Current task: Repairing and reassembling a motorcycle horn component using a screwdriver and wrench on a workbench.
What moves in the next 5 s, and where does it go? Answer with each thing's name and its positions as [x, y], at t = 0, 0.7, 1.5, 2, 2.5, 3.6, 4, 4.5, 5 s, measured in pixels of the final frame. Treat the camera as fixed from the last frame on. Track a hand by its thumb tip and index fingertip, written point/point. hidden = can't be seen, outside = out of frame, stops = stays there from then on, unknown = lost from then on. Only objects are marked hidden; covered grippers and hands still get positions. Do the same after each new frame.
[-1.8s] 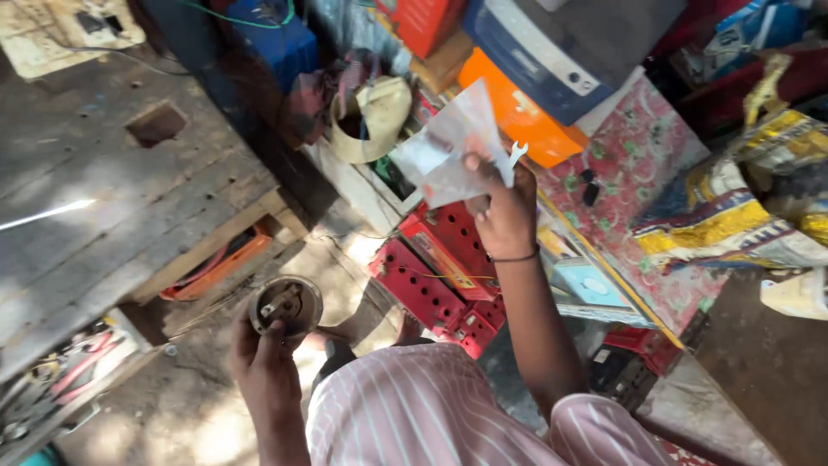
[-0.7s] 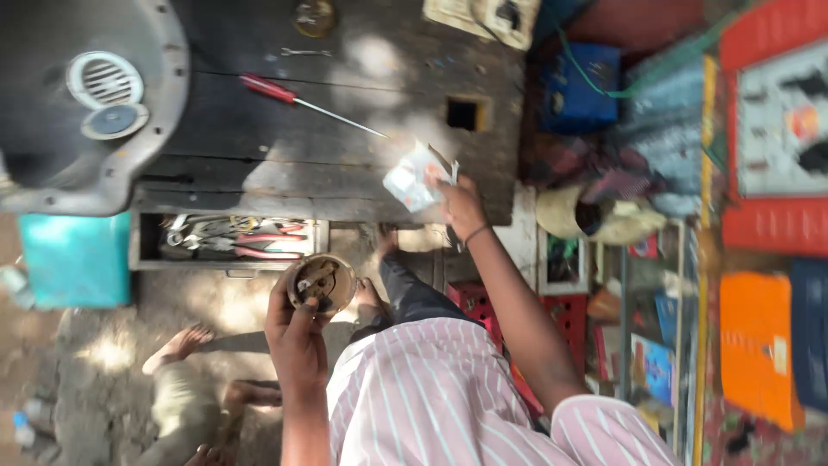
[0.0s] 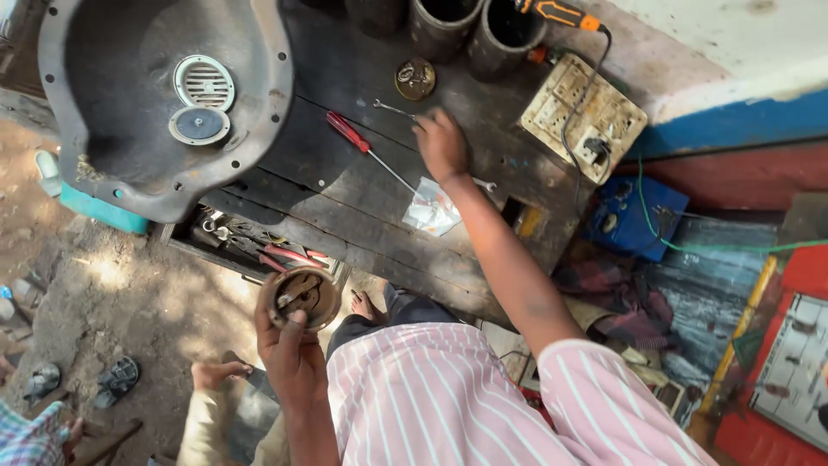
round metal horn housing: [304, 299] [314, 277] [250, 284] [261, 264] [281, 271] [313, 330] [323, 363] [314, 341] [314, 323]
longer steel wrench: [399, 111] [325, 288] [164, 342] [152, 335] [206, 301] [222, 431] [223, 460] [273, 415] [300, 411]
left hand: [301, 317]/[270, 279] [302, 299]/[276, 243] [172, 307]/[242, 233] [247, 262]/[260, 232] [196, 288]/[267, 222] [184, 417]/[297, 276] [237, 434]/[325, 289] [249, 363]/[312, 295] [227, 360]/[298, 284]
right hand: [415, 131]/[416, 119] [436, 249]/[426, 247] [322, 303]/[317, 298] [305, 274]/[302, 276] [350, 240]/[350, 242] [393, 342]/[380, 333] [371, 341]/[367, 331] [354, 349]/[363, 340] [364, 388]/[366, 373]

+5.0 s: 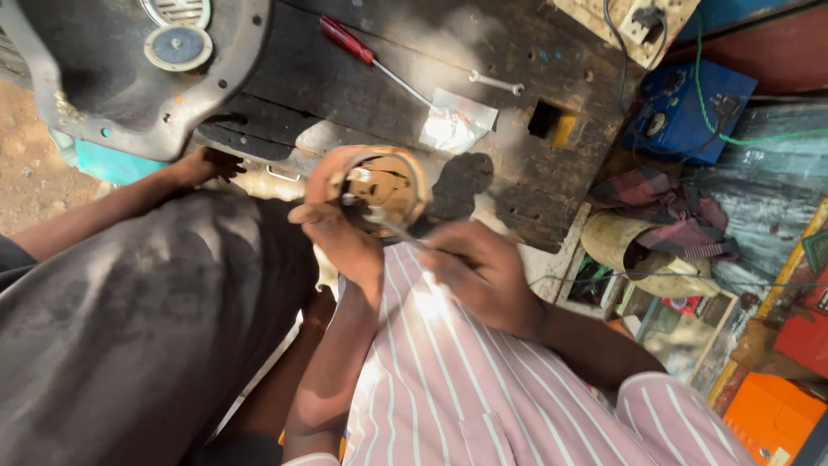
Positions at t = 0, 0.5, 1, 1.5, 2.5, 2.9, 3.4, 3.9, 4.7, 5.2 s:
round metal horn housing: [380, 192] [397, 175] [395, 172] [380, 185] [389, 165] [382, 160] [379, 157] [385, 169] [394, 211] [347, 187]
longer steel wrench: [404, 234] [398, 203] [395, 195] [396, 175] [411, 170] [392, 186] [382, 184] [397, 189] [412, 174] [399, 175]
left hand: [299, 221]/[354, 158] [340, 220]/[364, 133] [352, 203]/[367, 140] [336, 192]/[364, 150] [334, 185]/[359, 121] [326, 181]/[349, 124] [329, 181]/[349, 128] [363, 171]/[366, 140] [366, 195]/[392, 172] [300, 196]/[340, 157]
right hand: [435, 263]/[435, 250] [424, 237]/[419, 219] [417, 219]/[423, 217] [427, 184]/[429, 180] [445, 186]/[438, 173] [415, 205]/[408, 196] [406, 203]/[402, 204] [409, 200]/[413, 199] [432, 164]/[439, 158] [422, 178]/[415, 167]

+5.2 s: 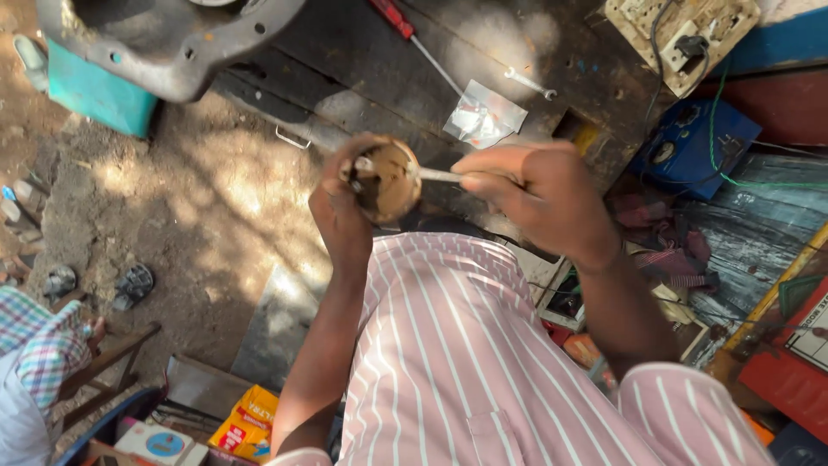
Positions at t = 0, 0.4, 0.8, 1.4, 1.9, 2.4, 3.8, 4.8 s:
round metal horn housing: [384, 180] [402, 147] [403, 140] [387, 132] [391, 155] [388, 198] [407, 178] [434, 221]
longer steel wrench: [445, 176] [396, 185] [397, 182] [390, 166] [397, 164] [422, 146] [426, 206] hidden
left hand: [340, 185]/[377, 145] [358, 167]/[365, 113] [350, 145]/[373, 105] [332, 131]/[361, 93] [352, 134]/[377, 113] [332, 157]/[397, 162] [427, 219]/[392, 125] [463, 291]/[484, 179]
right hand: [471, 183]/[462, 170] [417, 210]/[405, 199] [420, 206]/[409, 202] [416, 186]/[405, 179] [417, 171]/[416, 175] [453, 135]/[446, 135] [442, 200]/[436, 214] [481, 193]/[448, 181]

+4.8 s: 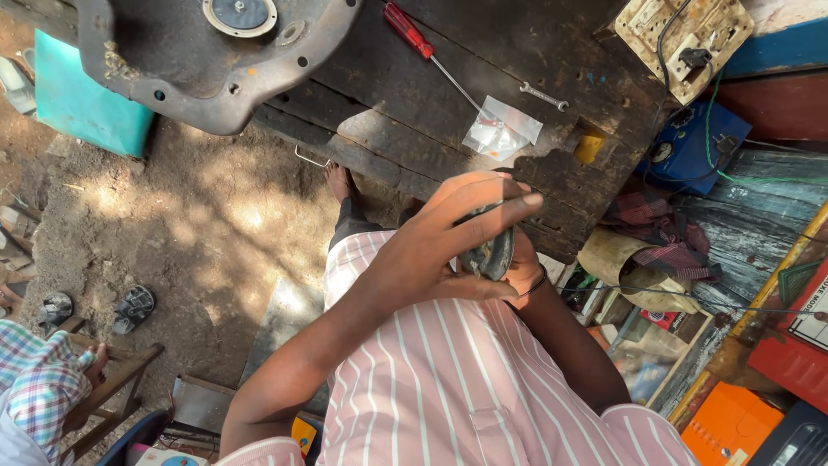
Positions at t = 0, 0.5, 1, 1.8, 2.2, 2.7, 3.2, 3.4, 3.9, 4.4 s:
round metal horn housing: [484, 242] [493, 234] [426, 204] [428, 209] [436, 216] [433, 194] [425, 198] [426, 197] stops
longer steel wrench: hidden hidden [488, 206] [453, 200] [470, 191] stops
left hand: [512, 306]/[533, 204] [518, 289]/[524, 175] [399, 189]/[441, 124] [412, 201]/[442, 144] [422, 195]/[456, 159] [412, 174]/[443, 132] [419, 187]/[428, 130] [424, 187]/[428, 128] [426, 184]/[433, 127] [421, 185]/[435, 127]
right hand: [505, 208]/[471, 196] [527, 195]/[516, 193] [541, 213]/[523, 199] [486, 200]/[465, 194] [502, 190]/[490, 181] [541, 181]/[518, 184] [431, 187]/[431, 172] [429, 187]/[433, 172] stops

